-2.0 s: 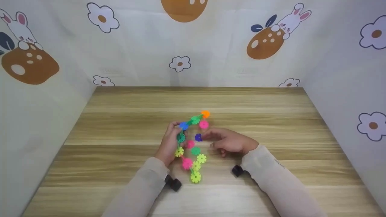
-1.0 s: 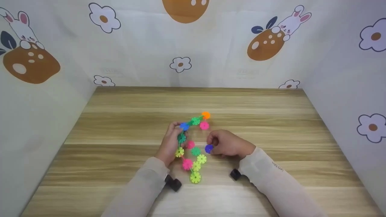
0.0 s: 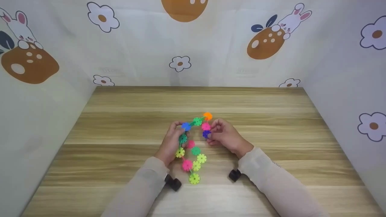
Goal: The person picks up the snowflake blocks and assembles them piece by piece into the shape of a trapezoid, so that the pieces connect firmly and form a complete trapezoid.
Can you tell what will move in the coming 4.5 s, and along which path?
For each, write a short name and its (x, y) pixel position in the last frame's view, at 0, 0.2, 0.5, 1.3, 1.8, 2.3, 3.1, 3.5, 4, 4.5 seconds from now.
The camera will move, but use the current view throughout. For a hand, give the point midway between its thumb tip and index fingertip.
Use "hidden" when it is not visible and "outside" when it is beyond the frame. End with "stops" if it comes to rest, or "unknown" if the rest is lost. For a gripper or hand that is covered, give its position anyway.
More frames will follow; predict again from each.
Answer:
right hand: (208, 135) (208, 134) (208, 135) (208, 137) (208, 138) (206, 134) (205, 131) (204, 131) (205, 131) (204, 126)

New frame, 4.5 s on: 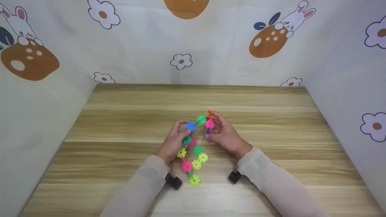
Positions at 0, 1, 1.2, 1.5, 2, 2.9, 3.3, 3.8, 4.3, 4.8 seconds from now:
dark blue snowflake block: (208, 131) (208, 131) (203, 134) (201, 130) (200, 130) (200, 129) stops
pink snowflake block: (193, 143) (193, 143) (193, 143) (193, 143) (193, 143) (206, 146) (207, 143) (204, 139) stops
right hand: (205, 125) (204, 125) (206, 125) (209, 135) (200, 148) (204, 148) (204, 145) (204, 140) stops

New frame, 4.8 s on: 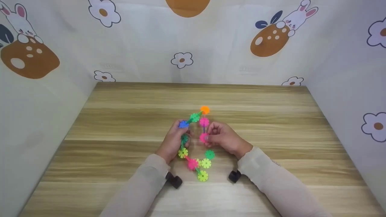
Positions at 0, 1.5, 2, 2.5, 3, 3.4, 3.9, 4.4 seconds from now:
right hand: (205, 138) (204, 138) (206, 134) (205, 129) (203, 127) (199, 132) stops

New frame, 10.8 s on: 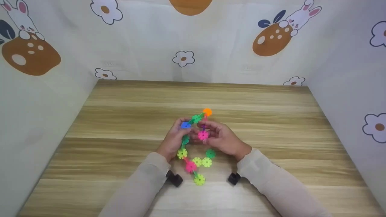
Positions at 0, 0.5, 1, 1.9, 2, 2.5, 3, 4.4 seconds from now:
green snowflake block: (210, 154) (210, 154) (210, 154) (209, 153) (207, 150) (206, 142) (207, 141) (208, 137)
right hand: (199, 134) (199, 133) (200, 132) (210, 154) (207, 153) (205, 143) (205, 142) (204, 139)

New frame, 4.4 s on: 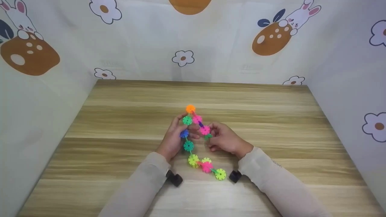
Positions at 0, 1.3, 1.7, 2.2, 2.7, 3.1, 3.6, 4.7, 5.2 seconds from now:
right hand: (204, 139) (205, 142) (201, 141) (194, 138) (197, 138) (197, 137) (198, 133) stops

